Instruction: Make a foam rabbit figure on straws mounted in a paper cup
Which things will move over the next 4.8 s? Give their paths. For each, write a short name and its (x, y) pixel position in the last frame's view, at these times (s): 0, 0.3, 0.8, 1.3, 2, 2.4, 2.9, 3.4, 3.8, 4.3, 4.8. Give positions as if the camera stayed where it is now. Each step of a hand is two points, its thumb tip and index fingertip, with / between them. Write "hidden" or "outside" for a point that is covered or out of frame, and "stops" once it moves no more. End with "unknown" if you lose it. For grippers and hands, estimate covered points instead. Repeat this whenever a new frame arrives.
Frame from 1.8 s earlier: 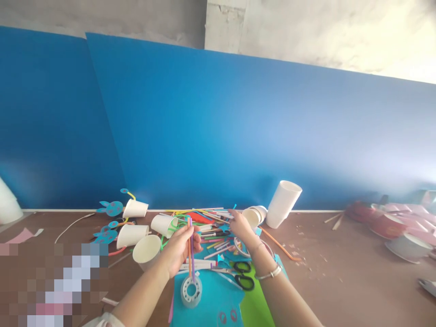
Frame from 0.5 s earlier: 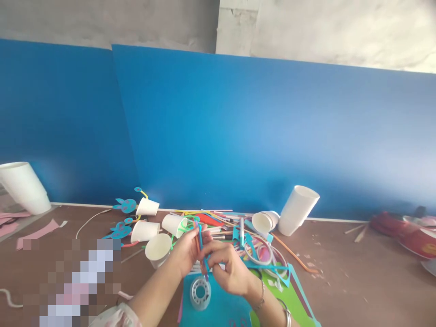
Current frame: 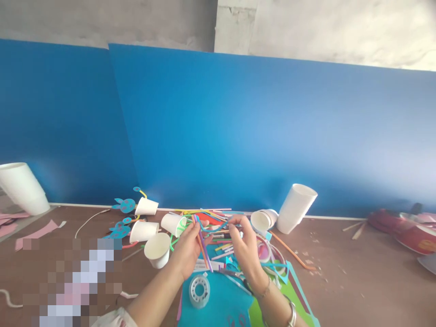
short purple straw: (204, 245) (210, 251) (195, 248) (196, 234) (197, 235) (194, 236) (199, 239) (195, 239) stops
short orange straw: (202, 245) (209, 251) (209, 228) (211, 230) (211, 232) (209, 233) stops
short blue straw: (217, 229) (209, 231) (215, 230) (215, 233) (216, 236) stops
left hand: (201, 222)/(205, 221) (210, 224)/(213, 223) (213, 227)/(211, 229) (215, 234)/(216, 234) (216, 237)/(217, 241) (213, 237)/(213, 242) (215, 243)/(206, 255) (217, 236)/(206, 251) (216, 238)/(209, 251) (215, 236)/(210, 248) (217, 237)/(211, 251)
right hand: (229, 227)/(224, 229) (208, 238)/(208, 235) (219, 232)/(213, 228) (218, 233)/(213, 238) (219, 236)/(214, 240) (221, 236)/(220, 238) (220, 239)/(213, 242) (219, 239)/(216, 239) (218, 240)/(215, 245) (220, 238)/(218, 241) (218, 240)/(214, 245)

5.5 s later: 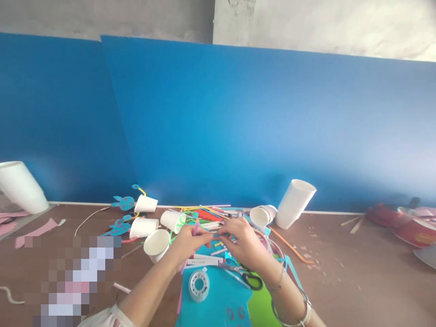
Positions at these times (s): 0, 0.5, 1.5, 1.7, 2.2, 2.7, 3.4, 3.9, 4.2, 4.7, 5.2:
short purple straw: (194, 233) (195, 233) (199, 234) (199, 235) (199, 235) (194, 231) (195, 230) (191, 231) (189, 242) (207, 267) (207, 266)
short orange straw: (208, 232) (208, 232) (210, 232) (210, 232) (210, 232) (212, 229) (211, 229) (211, 230) (211, 227) (209, 258) (208, 259)
short blue straw: (215, 234) (214, 234) (216, 235) (215, 234) (215, 235) (217, 232) (214, 230) (214, 230) (224, 224) (206, 258) (203, 256)
left hand: (215, 233)/(210, 245) (214, 234)/(211, 247) (214, 235)/(213, 248) (215, 234)/(214, 248) (215, 235)/(215, 247) (213, 228)/(212, 232) (215, 231)/(213, 227) (215, 231)/(213, 229) (212, 226)/(212, 225) (216, 228)/(225, 236) (218, 247)/(221, 241)
right hand: (220, 235)/(218, 238) (216, 236)/(215, 241) (218, 236)/(216, 238) (220, 236)/(218, 237) (217, 236)/(217, 238) (220, 233)/(217, 230) (220, 230)/(218, 233) (223, 231)/(220, 231) (230, 223)/(229, 219) (213, 227)/(221, 241) (216, 224)/(217, 230)

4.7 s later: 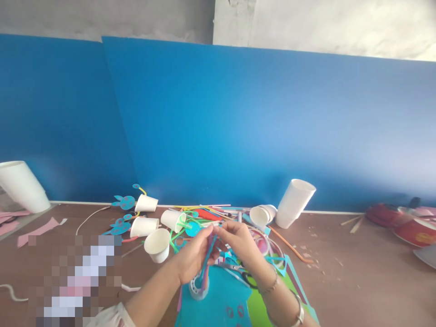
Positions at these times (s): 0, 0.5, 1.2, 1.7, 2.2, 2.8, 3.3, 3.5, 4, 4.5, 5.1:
short purple straw: (207, 266) (207, 265) (205, 267) (193, 251) (197, 248) (201, 239) (205, 254) (206, 253) (215, 266) (205, 272) (206, 265)
short orange straw: (209, 257) (208, 258) (208, 263) (222, 232) (222, 234) hidden hidden hidden hidden hidden hidden
short blue straw: (206, 257) (203, 255) (204, 258) (194, 243) (199, 243) (201, 242) (204, 256) (202, 253) (206, 263) stops
long pink straw: hidden hidden hidden hidden hidden (228, 261) (210, 271) (205, 271) (216, 279) (207, 285) (202, 284)
left hand: (216, 227)/(225, 235) (218, 246)/(221, 240) (216, 242)/(223, 239) (203, 223)/(206, 223) (203, 220)/(207, 222) (205, 220)/(206, 218) (210, 224)/(213, 222) (208, 225)/(213, 226) (221, 236)/(221, 241) (225, 236)/(223, 242) (225, 237)/(222, 246)
right hand: (213, 226)/(221, 240) (216, 223)/(217, 229) (215, 227)/(214, 237) (236, 215)/(232, 215) (232, 242)/(224, 243) (220, 226)/(220, 228) (201, 243)/(211, 254) (208, 237)/(216, 254) (213, 226)/(211, 227) (214, 227)/(210, 236) (216, 228)/(212, 231)

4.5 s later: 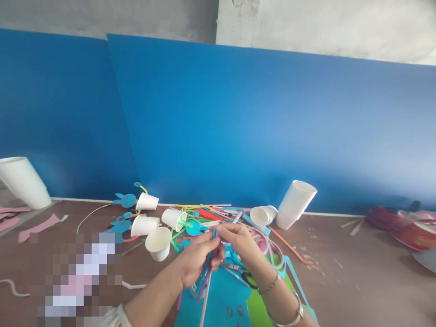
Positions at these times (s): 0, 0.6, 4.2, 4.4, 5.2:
short purple straw: (206, 271) (207, 264) (208, 219) (206, 217) (190, 199)
short blue straw: (207, 260) (208, 259) (205, 219) (203, 216) (186, 199)
long pink straw: (208, 283) (203, 283) (210, 221) (208, 219) (191, 199)
left hand: (226, 235)/(224, 242) (227, 237)/(223, 246) (206, 222)/(206, 230) (205, 219)/(206, 225) (196, 202)/(196, 207)
right hand: (216, 226)/(211, 235) (217, 227)/(213, 230) (250, 238)/(243, 242) (249, 233)/(241, 236) (223, 266)/(217, 264)

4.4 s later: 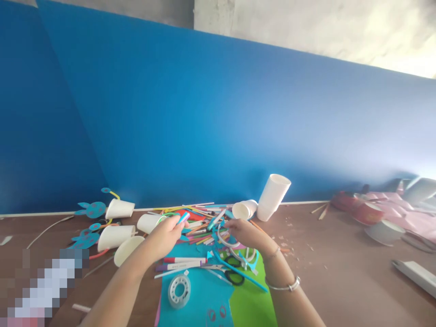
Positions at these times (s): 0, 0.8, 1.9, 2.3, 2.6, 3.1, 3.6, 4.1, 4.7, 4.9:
clear tape roll: (179, 292) (179, 292) (200, 230) (203, 224) (205, 227) (205, 228) (202, 228) (204, 224) stops
short purple straw: (186, 219) (164, 203) (194, 226) (188, 221) (190, 223) (191, 223) (190, 224) (182, 231) (187, 225) (187, 225)
short blue straw: (183, 219) (161, 203) (191, 223) (186, 220) (187, 221) (188, 222) (187, 222) (181, 228) (184, 224) (185, 223)
long pink straw: (187, 221) (167, 203) (196, 227) (190, 223) (192, 224) (193, 225) (192, 226) (174, 267) (170, 261) (169, 258)
left hand: (184, 222)/(186, 228) (171, 206)/(173, 210) (205, 230)/(202, 231) (202, 227)/(202, 215) (201, 228)/(200, 229) (202, 226)/(200, 231) (201, 228)/(199, 226) (200, 216)/(201, 223) (201, 220)/(200, 226) (203, 222)/(203, 224)
right hand: (232, 229)/(223, 233) (205, 269)/(198, 268) (203, 223)/(200, 238) (206, 226)/(202, 236) (208, 232)/(202, 239) (207, 230)/(207, 243) (205, 227)/(208, 242) (211, 226)/(206, 236) (210, 226)/(210, 243) (211, 229)/(209, 244)

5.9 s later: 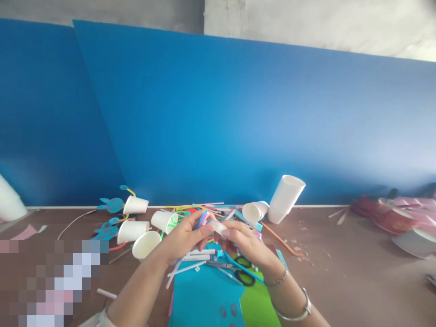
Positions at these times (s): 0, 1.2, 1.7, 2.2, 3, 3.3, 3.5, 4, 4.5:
long pink straw: (185, 252) (191, 258) (192, 262) (185, 248) (189, 253) (187, 255) (187, 248) (189, 254) (192, 261)
left hand: (216, 223)/(215, 224) (214, 215)/(213, 223) (210, 214)/(212, 229) (215, 220)/(212, 221) (216, 219)/(213, 222) (210, 214)/(212, 217) (214, 219)/(213, 218) (215, 220)/(213, 220) (210, 214)/(211, 218)
right hand: (221, 231)/(222, 245) (225, 227)/(223, 239) (224, 228)/(221, 238) (220, 224)/(225, 240) (224, 228)/(219, 240) (226, 228)/(219, 238) (221, 229)/(219, 240) (222, 226)/(219, 239) (224, 229)/(213, 230)

